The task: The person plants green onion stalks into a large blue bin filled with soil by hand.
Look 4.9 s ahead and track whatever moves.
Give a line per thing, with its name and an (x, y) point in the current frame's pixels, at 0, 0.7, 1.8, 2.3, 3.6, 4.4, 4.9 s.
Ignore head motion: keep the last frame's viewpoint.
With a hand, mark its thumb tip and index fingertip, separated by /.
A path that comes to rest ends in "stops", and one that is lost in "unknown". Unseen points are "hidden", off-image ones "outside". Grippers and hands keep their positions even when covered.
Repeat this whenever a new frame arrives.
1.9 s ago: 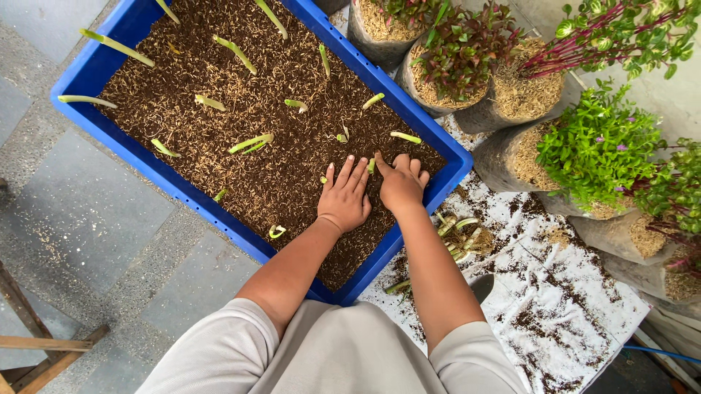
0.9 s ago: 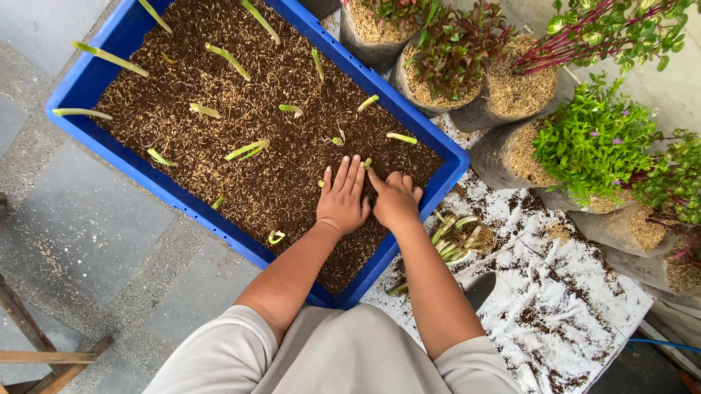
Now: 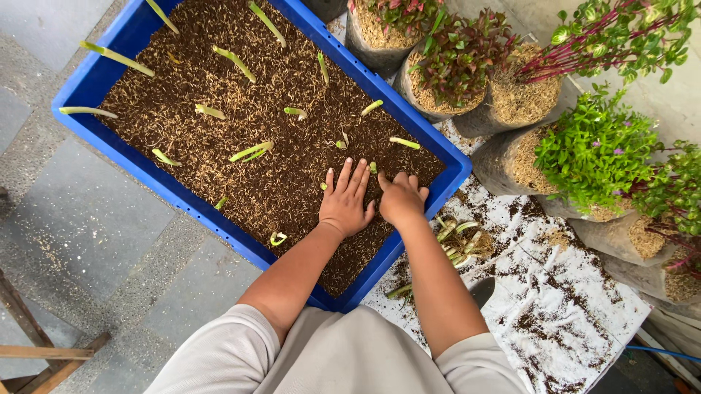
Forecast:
left hand: (372, 203)/(368, 168) (377, 187)/(368, 151) (377, 196)/(366, 162) (373, 195)/(368, 163) stops
right hand: (392, 200)/(381, 170) (386, 184)/(382, 166) (401, 184)/(377, 155) (395, 191)/(381, 158) (390, 196)/(376, 164) (389, 200)/(377, 173) (382, 196)/(391, 158)

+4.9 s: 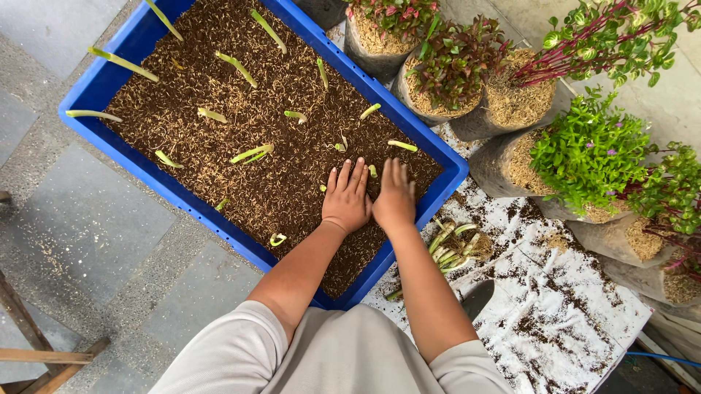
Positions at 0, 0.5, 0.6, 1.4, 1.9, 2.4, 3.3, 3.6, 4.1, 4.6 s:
right hand: (379, 198)/(388, 161) (393, 192)/(379, 158) (392, 190)/(375, 161) (393, 174)/(369, 152) (395, 190)/(377, 162) (380, 197)/(375, 173) (381, 218)/(385, 193) (383, 215)/(379, 181) (387, 200)/(378, 174) (387, 199)/(382, 169)

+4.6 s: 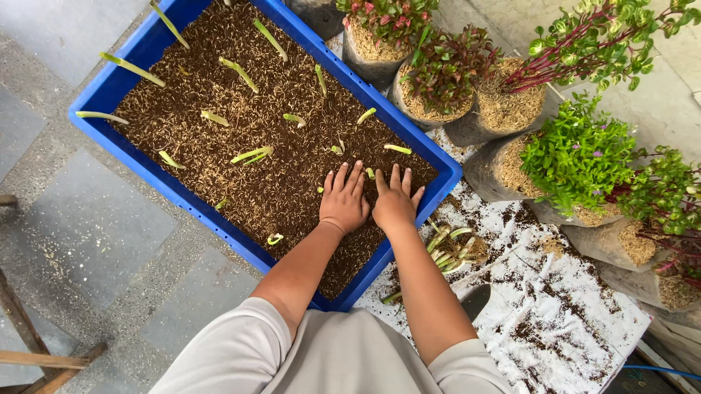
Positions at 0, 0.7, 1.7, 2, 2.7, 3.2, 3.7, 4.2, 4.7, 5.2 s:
left hand: (363, 199)/(362, 174) (372, 219)/(368, 191) (376, 204)/(360, 172) (380, 185)/(367, 158) (375, 183)/(362, 155) (373, 198)/(353, 169) (371, 198)/(353, 167) (368, 200)/(359, 168) stops
right hand: (383, 202)/(378, 173) (386, 204)/(375, 174) (394, 197)/(390, 175) (393, 197)/(390, 176) (394, 196)/(388, 179) (397, 194)/(382, 165) (386, 172)/(361, 142) (391, 180)/(364, 153) (396, 193)/(373, 164) (391, 198)/(375, 172)

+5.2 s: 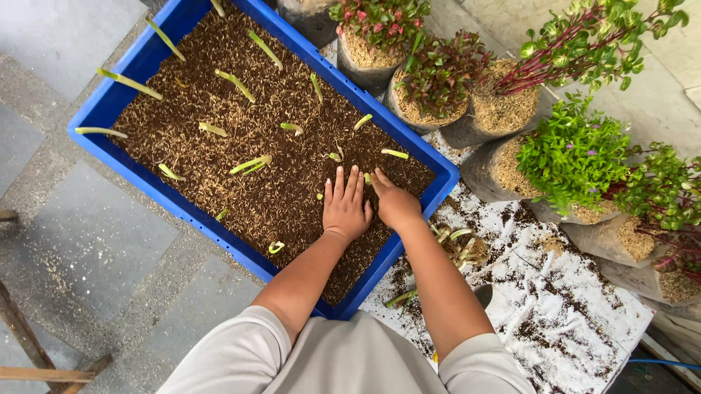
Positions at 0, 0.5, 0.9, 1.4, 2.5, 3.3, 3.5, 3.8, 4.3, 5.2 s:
left hand: (366, 203)/(361, 173) (366, 204)/(360, 173) (366, 205)/(359, 174) (360, 203)/(361, 175) (369, 212)/(364, 186) (372, 201)/(362, 171) (370, 205)/(362, 177) (372, 214)/(370, 185) (370, 211)/(368, 184) (400, 219)/(411, 195)
right hand: (389, 203)/(373, 178) (393, 199)/(392, 167) (387, 184)/(414, 169) (364, 193)/(387, 169) (391, 203)/(377, 171) (387, 209)/(370, 181) (396, 194)/(378, 167) (393, 193)/(371, 165) (394, 201)/(375, 176) (434, 251)/(427, 230)

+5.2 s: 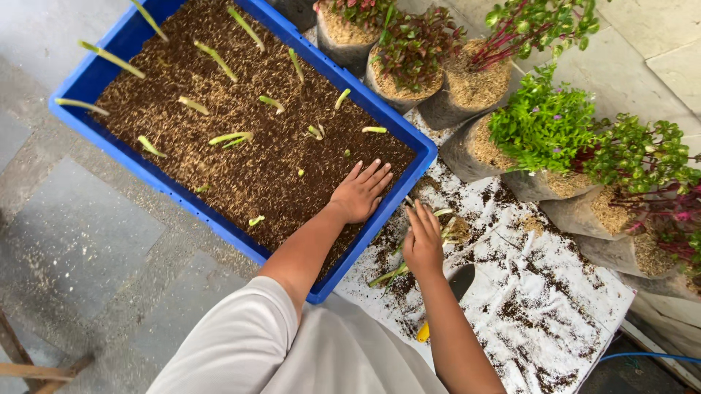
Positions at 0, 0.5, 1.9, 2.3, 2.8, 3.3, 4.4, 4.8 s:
left hand: (381, 197)/(392, 173) (338, 238)/(349, 218) (271, 182)/(274, 190) (272, 182)/(270, 194) (288, 206)/(289, 219) (305, 246)/(307, 244) stops
right hand: (413, 226)/(406, 205) (375, 229)/(365, 209) (331, 208)/(332, 195) (326, 228)/(329, 202) (323, 207)/(327, 204) (323, 210)/(329, 198) (324, 209)/(327, 206) (330, 201)/(329, 204)

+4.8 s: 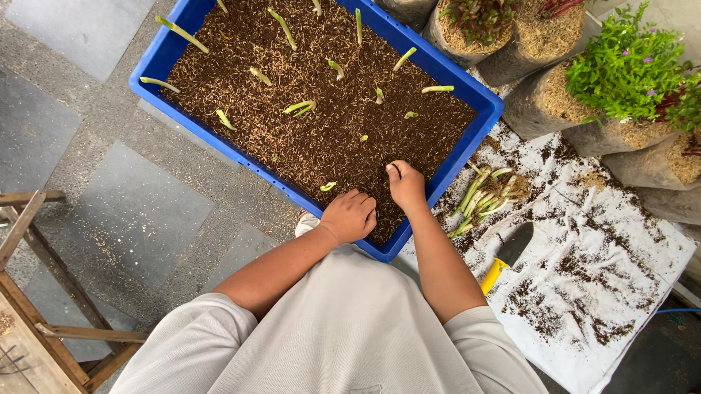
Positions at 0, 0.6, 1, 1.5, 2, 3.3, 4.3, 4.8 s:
right hand: (390, 165)/(389, 169) (391, 167)/(387, 163) (387, 166)/(393, 165) (387, 162)/(389, 171) (391, 161)/(386, 167) (400, 156)/(388, 183) (383, 195)/(389, 197) (448, 203)/(446, 184)

